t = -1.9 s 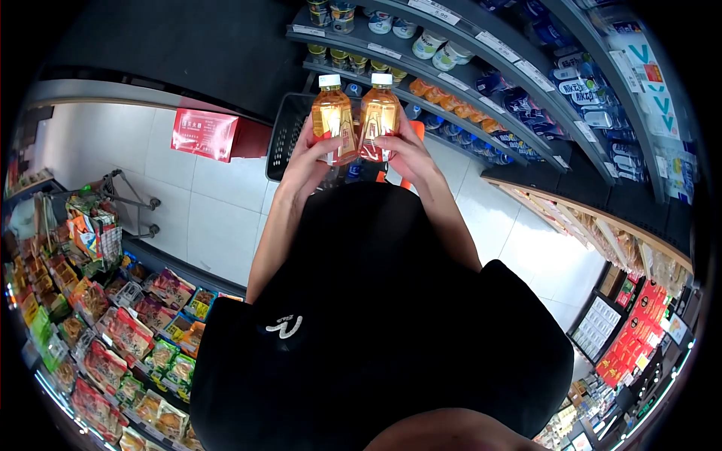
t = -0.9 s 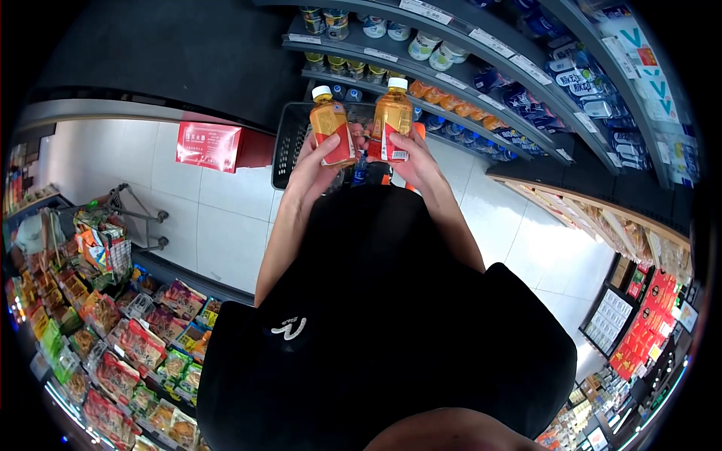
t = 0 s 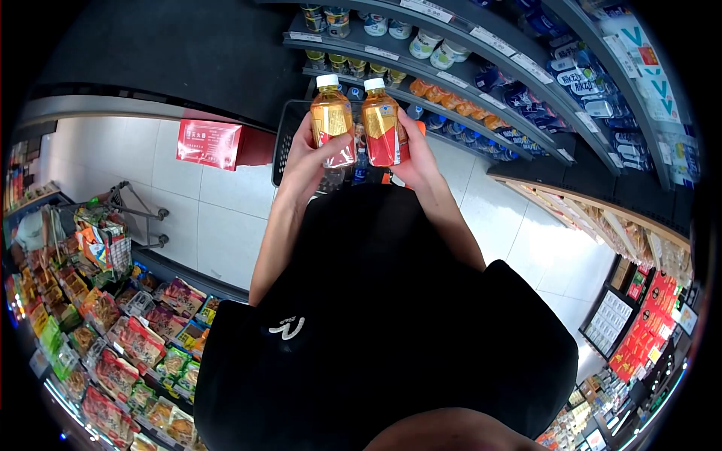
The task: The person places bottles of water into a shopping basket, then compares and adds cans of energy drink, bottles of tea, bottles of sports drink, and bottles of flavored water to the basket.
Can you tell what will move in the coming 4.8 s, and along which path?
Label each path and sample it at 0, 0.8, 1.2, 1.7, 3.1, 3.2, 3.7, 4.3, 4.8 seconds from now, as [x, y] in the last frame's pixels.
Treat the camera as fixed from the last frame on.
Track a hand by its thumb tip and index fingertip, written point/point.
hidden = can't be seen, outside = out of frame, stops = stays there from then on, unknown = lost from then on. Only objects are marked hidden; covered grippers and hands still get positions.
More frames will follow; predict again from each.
right hand: [401, 109]/[378, 107] [377, 147]/[375, 107] unknown

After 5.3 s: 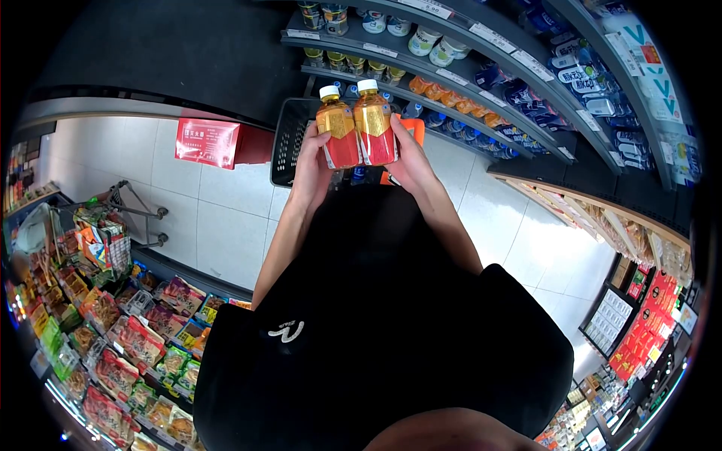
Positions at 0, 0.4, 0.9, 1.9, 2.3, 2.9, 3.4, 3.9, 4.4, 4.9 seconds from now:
tea bottle with red and gold label: [336, 129] [336, 130] [335, 130] [336, 137] [336, 136] [337, 135] [334, 127] [331, 130] [334, 157] [341, 172]
tea bottle with red and gold label: [375, 124] [373, 125] [373, 126] [372, 132] [371, 132] [368, 128] [368, 121] [367, 124] [356, 147] [354, 161]
left hand: [326, 131]/[333, 115] [329, 134]/[332, 118] [335, 137]/[330, 117] [351, 149]/[329, 122] [350, 149]/[327, 122] [344, 145]/[326, 119] [339, 136]/[326, 110] [337, 139]/[323, 114] [340, 150]/[341, 150] [347, 174]/[337, 175]
right hand: [397, 115]/[372, 114] [394, 116]/[371, 115] [392, 117]/[372, 114] [387, 123]/[376, 113] [387, 123]/[376, 114] [385, 119]/[373, 114] [386, 113]/[370, 108] [384, 113]/[366, 113] [348, 147]/[350, 148] [346, 161]/[356, 158]

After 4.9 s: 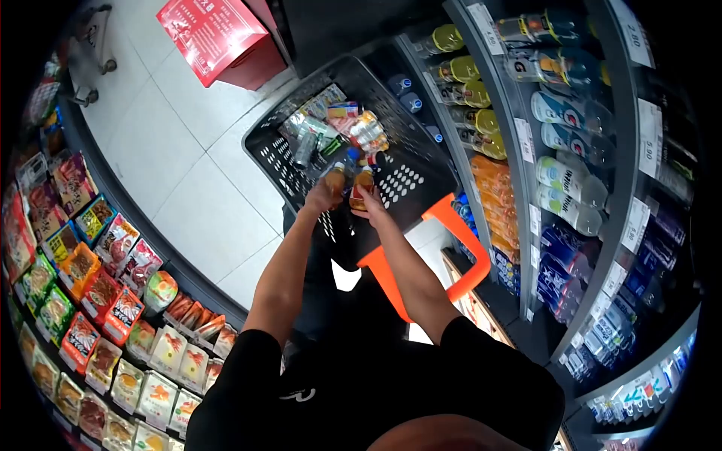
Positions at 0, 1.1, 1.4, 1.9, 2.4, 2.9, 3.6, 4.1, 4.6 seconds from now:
tea bottle with red and gold label: [362, 189] [340, 208] [340, 208] [340, 208] [340, 208] hidden hidden hidden hidden
blue sports drink bottle with yellow cap: [539, 28] [539, 28] [539, 28] [539, 28] [533, 18] [517, 121] [498, 394] [494, 405] [482, 393]
blue sports drink bottle with yellow cap: [553, 67] [553, 67] [553, 67] [553, 67] [556, 71] [566, 308] [495, 398] [491, 398] [502, 426]
black shopping basket cart with orange handle: [350, 158] [356, 171] [365, 171] stops
left hand: [341, 193]/[326, 182] [274, 235]/[274, 220] [283, 235]/[284, 223] [487, 87]/[504, 64] [544, 49]/[549, 18] [525, 190]/[524, 106] [502, 430]/[497, 383] [469, 449]/[506, 387] [475, 430]/[503, 370]
right hand: [356, 185]/[364, 184] [402, 301]/[411, 303] [392, 307]/[393, 305] [542, 142]/[551, 132] [550, 87]/[573, 90] [549, 338]/[573, 303] [487, 428]/[512, 375] [491, 429]/[510, 370] outside/[525, 404]

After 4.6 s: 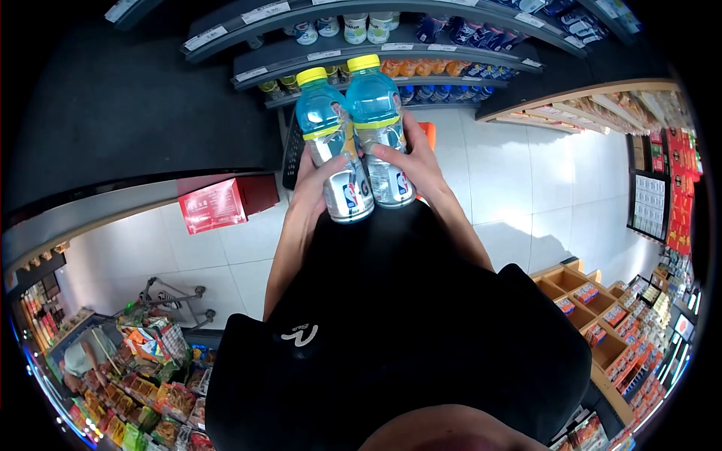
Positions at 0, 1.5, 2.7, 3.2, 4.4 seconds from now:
blue sports drink bottle with yellow cap: [380, 133] [376, 142] [375, 146] [377, 146] [386, 150]
left hand: [344, 156]/[332, 131] [344, 154]/[335, 141] [326, 153]/[322, 138] [336, 156]/[326, 143] [326, 144]/[349, 142]
right hand: [371, 149]/[383, 110] [368, 155]/[372, 129] [365, 161]/[370, 132] [367, 158]/[375, 129] [403, 133]/[380, 138]

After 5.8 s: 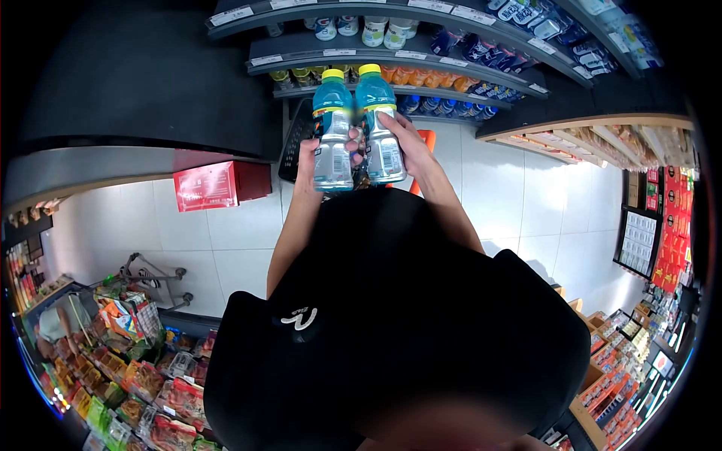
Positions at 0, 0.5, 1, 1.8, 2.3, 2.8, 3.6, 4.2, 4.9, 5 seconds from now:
blue sports drink bottle with yellow cap: [333, 131] [328, 135] [335, 138] [330, 183] [338, 177] [388, 143] stops
blue sports drink bottle with yellow cap: [379, 125] [385, 126] [383, 133] [372, 188] [374, 178] [378, 164] stops
black shopping basket cart with orange handle: [346, 149] [346, 149] [346, 149] [346, 149] [346, 149] [346, 149] [346, 143] [356, 154] [388, 170] [394, 175]
left hand: [313, 141]/[354, 124] [322, 125]/[335, 125] [336, 137]/[333, 126] [331, 166]/[329, 169] [340, 168]/[327, 169] [337, 205]/[337, 199] [431, 195]/[427, 184] [432, 206]/[434, 195] [411, 244]/[413, 237] [404, 253]/[405, 243]
right hand: [381, 115]/[374, 114] [376, 135]/[381, 117] [369, 135]/[377, 119] [349, 163]/[354, 161] [350, 161]/[365, 159] [368, 196]/[371, 192] [417, 151]/[414, 147] [425, 183]/[428, 183] [427, 250]/[424, 237] [416, 258]/[416, 249]

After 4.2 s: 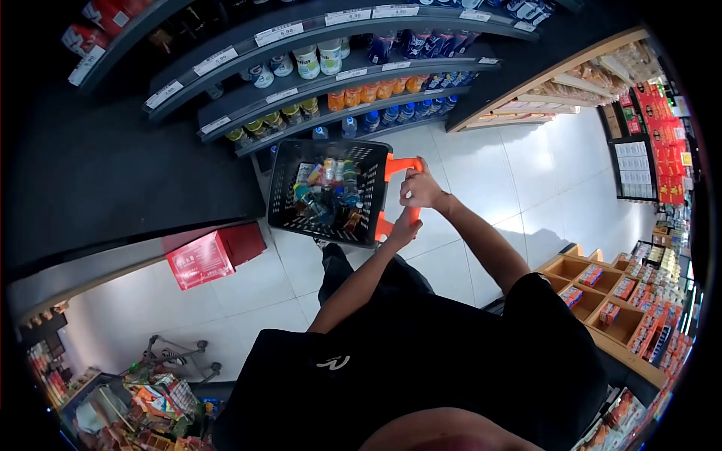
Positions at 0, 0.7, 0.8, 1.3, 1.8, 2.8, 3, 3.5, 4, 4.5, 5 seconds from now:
clear flavored water bottle with lime label: [307, 62] [307, 62] [307, 62] [307, 62] [307, 62] [307, 62] [307, 62] [314, 65] [317, 71] [362, 165] [361, 135]
clear flavored water bottle with lime label: [329, 58] [329, 58] [329, 58] [329, 58] [329, 58] [329, 58] [329, 58] [333, 62] [346, 67] [398, 153] [409, 117]
black shopping basket cart with orange handle: [331, 192] [367, 197] [375, 199] [391, 206] [391, 194] [358, 171] stops
left hand: [421, 221]/[419, 209] [411, 265]/[411, 256] [407, 276]/[405, 265] [378, 282]/[383, 274] [385, 272]/[383, 265] [286, 176]/[289, 162] [310, 98]/[302, 80] [319, 58]/[305, 52] [333, 82]/[308, 62] [354, 143]/[370, 147] [356, 116]/[362, 113]
right hand: [405, 202]/[409, 200] [429, 266]/[422, 255] [421, 278]/[417, 268] [394, 284]/[398, 283] [393, 274]/[391, 263] [314, 200]/[311, 197] [343, 109]/[343, 107] [322, 57]/[331, 45] [354, 76]/[352, 52] [405, 128]/[383, 143] [416, 128]/[401, 100]

